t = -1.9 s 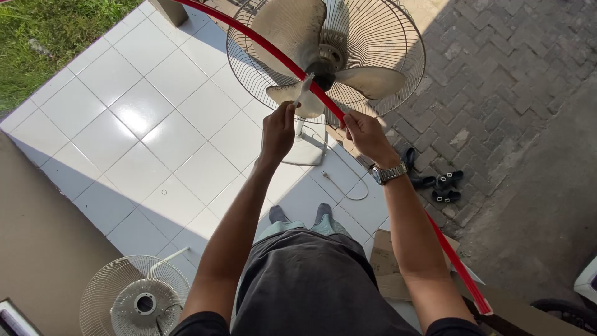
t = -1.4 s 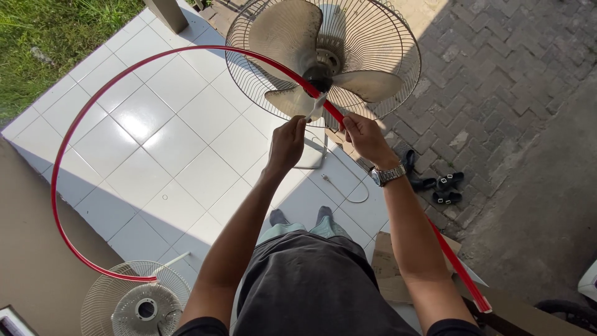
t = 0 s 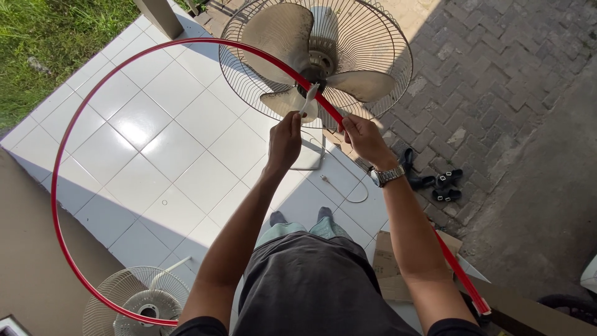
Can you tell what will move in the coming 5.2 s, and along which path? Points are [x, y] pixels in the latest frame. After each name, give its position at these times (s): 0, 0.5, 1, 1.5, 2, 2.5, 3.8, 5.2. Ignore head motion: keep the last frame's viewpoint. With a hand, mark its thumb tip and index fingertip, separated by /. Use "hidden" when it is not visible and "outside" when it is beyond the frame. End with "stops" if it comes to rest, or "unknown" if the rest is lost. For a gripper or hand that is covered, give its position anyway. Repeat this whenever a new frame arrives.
red plastic fan rim strip: [177, 41] [175, 36] [181, 38] [176, 40] [174, 45] [162, 45] [169, 50] [132, 17]
white and green toothbrush: [306, 105] [310, 104] [316, 107] [312, 105] [313, 108] [266, 84] [324, 127] [266, 77]
left hand: [295, 113]/[304, 115] [298, 113]/[306, 117] [303, 115]/[312, 119] [299, 114]/[307, 117] [300, 116]/[307, 118] [267, 97]/[277, 98] [316, 129]/[318, 133] [280, 80]/[287, 90]
right hand: [344, 120]/[340, 134] [345, 118]/[343, 133] [347, 117]/[343, 131] [345, 117]/[341, 132] [341, 116]/[337, 130] [340, 119]/[338, 133] [343, 117]/[338, 130] [340, 140]/[335, 151]

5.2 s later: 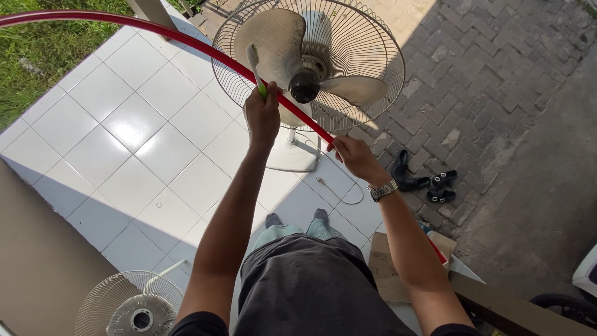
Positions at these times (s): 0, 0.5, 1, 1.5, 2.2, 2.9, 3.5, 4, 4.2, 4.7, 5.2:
red plastic fan rim strip: [121, 20] [172, 94] [163, 63] [132, 37] [136, 49] [143, 46] [145, 34] [146, 36] [127, 40] [129, 36] [140, 37]
white and green toothbrush: [258, 78] [288, 104] [277, 101] [282, 100] [318, 134] [291, 106] [291, 99] [303, 104] [329, 137] [331, 137] [314, 111]
left hand: [272, 82]/[280, 91] [277, 112]/[288, 112] [269, 111]/[277, 114] [272, 108]/[281, 111] [309, 139]/[311, 146] [283, 113]/[288, 120] [284, 109]/[291, 116] [294, 112]/[301, 121] [321, 141]/[323, 151] [323, 141]/[326, 150] [302, 116]/[307, 124]
right hand: [334, 141]/[329, 151] [335, 133]/[335, 147] [337, 130]/[337, 146] [337, 130]/[336, 146] [338, 128]/[337, 145] [339, 128]/[335, 144] [340, 126]/[337, 142] [345, 125]/[341, 141] stops

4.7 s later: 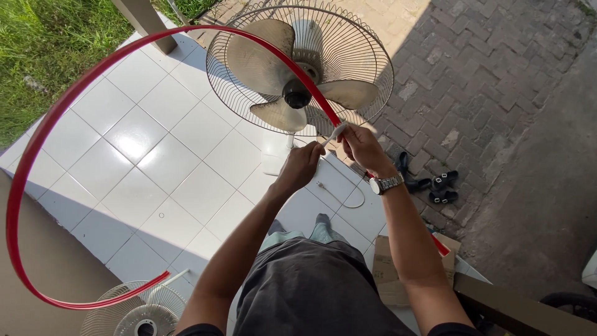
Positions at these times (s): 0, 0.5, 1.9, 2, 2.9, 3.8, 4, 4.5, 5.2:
red plastic fan rim strip: [126, 49] [137, 50] [108, 24] [113, 30] [125, 99] [89, 68] [115, 86] [135, 73] [89, 41]
white and green toothbrush: [326, 141] [308, 115] [277, 86] [296, 102] [305, 100] [289, 106] [294, 119] [297, 115] [322, 137]
left hand: [318, 145]/[321, 154] [297, 121]/[302, 129] [272, 97]/[284, 98] [289, 111]/[298, 117] [312, 107]/[314, 117] [281, 114]/[289, 111] [285, 125]/[290, 126] [290, 123]/[293, 128] [314, 139]/[317, 145]
right hand: [345, 126]/[339, 141] [343, 127]/[339, 144] [340, 129]/[336, 145] [340, 127]/[336, 144] [327, 137]/[317, 142] [346, 148]/[350, 166] [346, 145]/[350, 163] [348, 143]/[351, 162] [351, 138]/[354, 157]

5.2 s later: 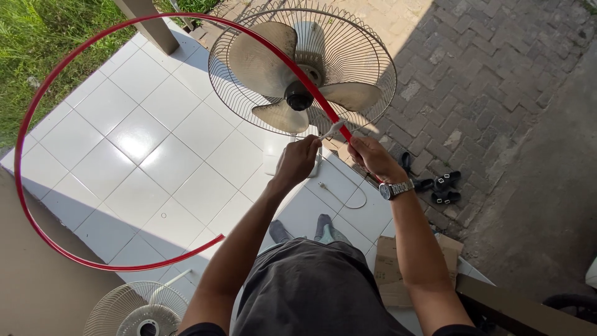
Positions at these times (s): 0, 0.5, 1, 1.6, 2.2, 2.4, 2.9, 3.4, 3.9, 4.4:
red plastic fan rim strip: [93, 39] [118, 55] [116, 40] [144, 85] [125, 82] [121, 37] [107, 29] [107, 34] [120, 103] [64, 124]
white and green toothbrush: [325, 136] [331, 140] [332, 141] [315, 117] [305, 104] [326, 134] [318, 122] [320, 123] [309, 106] [271, 82]
left hand: [317, 138]/[319, 144] [322, 143]/[322, 151] [322, 142]/[323, 150] [310, 123]/[311, 133] [299, 115]/[305, 123] [316, 135]/[319, 143] [311, 126]/[318, 135] [313, 126]/[319, 136] [320, 116]/[323, 116] [285, 91]/[291, 99]
right hand: [353, 137]/[356, 156] [352, 135]/[355, 155] [352, 134]/[355, 153] [353, 133]/[355, 151] [351, 135]/[353, 154] [352, 134]/[354, 153] [351, 136]/[354, 155] [350, 135]/[353, 154] [337, 139]/[339, 159] [347, 149]/[347, 156]

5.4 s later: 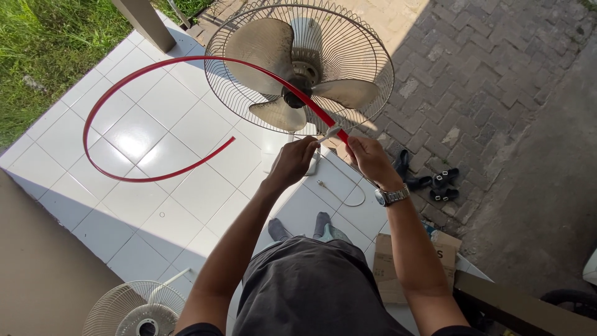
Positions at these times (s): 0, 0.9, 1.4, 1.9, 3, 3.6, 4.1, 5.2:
red plastic fan rim strip: [121, 83] [94, 94] [102, 73] [131, 79] [117, 79] [134, 91] [112, 91] [139, 131]
white and green toothbrush: [323, 139] [330, 137] [329, 136] [332, 140] [329, 137] [311, 114] [309, 115] [283, 99]
left hand: [313, 140]/[316, 146] [319, 138]/[322, 151] [319, 137]/[323, 150] [322, 141]/[325, 156] [321, 140]/[322, 154] [306, 122]/[312, 134] [302, 123]/[310, 135] [300, 104]/[300, 102]

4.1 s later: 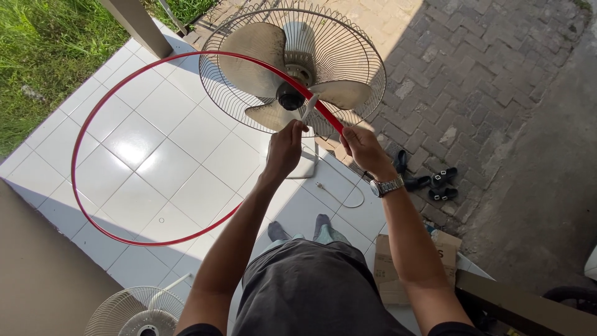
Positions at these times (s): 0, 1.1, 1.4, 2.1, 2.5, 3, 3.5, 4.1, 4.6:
red plastic fan rim strip: [110, 92] [136, 132] [97, 131] [129, 114] [151, 88] [127, 96] [105, 91] [112, 50] [103, 81]
white and green toothbrush: [306, 115] [281, 99] [279, 97] [305, 103] [313, 157] [323, 161] [324, 158] [328, 160] [334, 171]
left hand: [299, 123]/[307, 135] [297, 104]/[297, 102] [296, 102]/[298, 111] [302, 116]/[308, 118] [309, 156]/[306, 167] [317, 162]/[315, 169] [319, 160]/[314, 170] [323, 161]/[317, 172] [327, 168]/[320, 180]
right hand: [345, 128]/[345, 146] [337, 138]/[338, 157] [335, 144]/[322, 151] [329, 127]/[315, 144] [333, 123]/[319, 137] [337, 121]/[322, 135] [340, 118]/[327, 133] [347, 114]/[330, 127] [348, 113]/[331, 127]

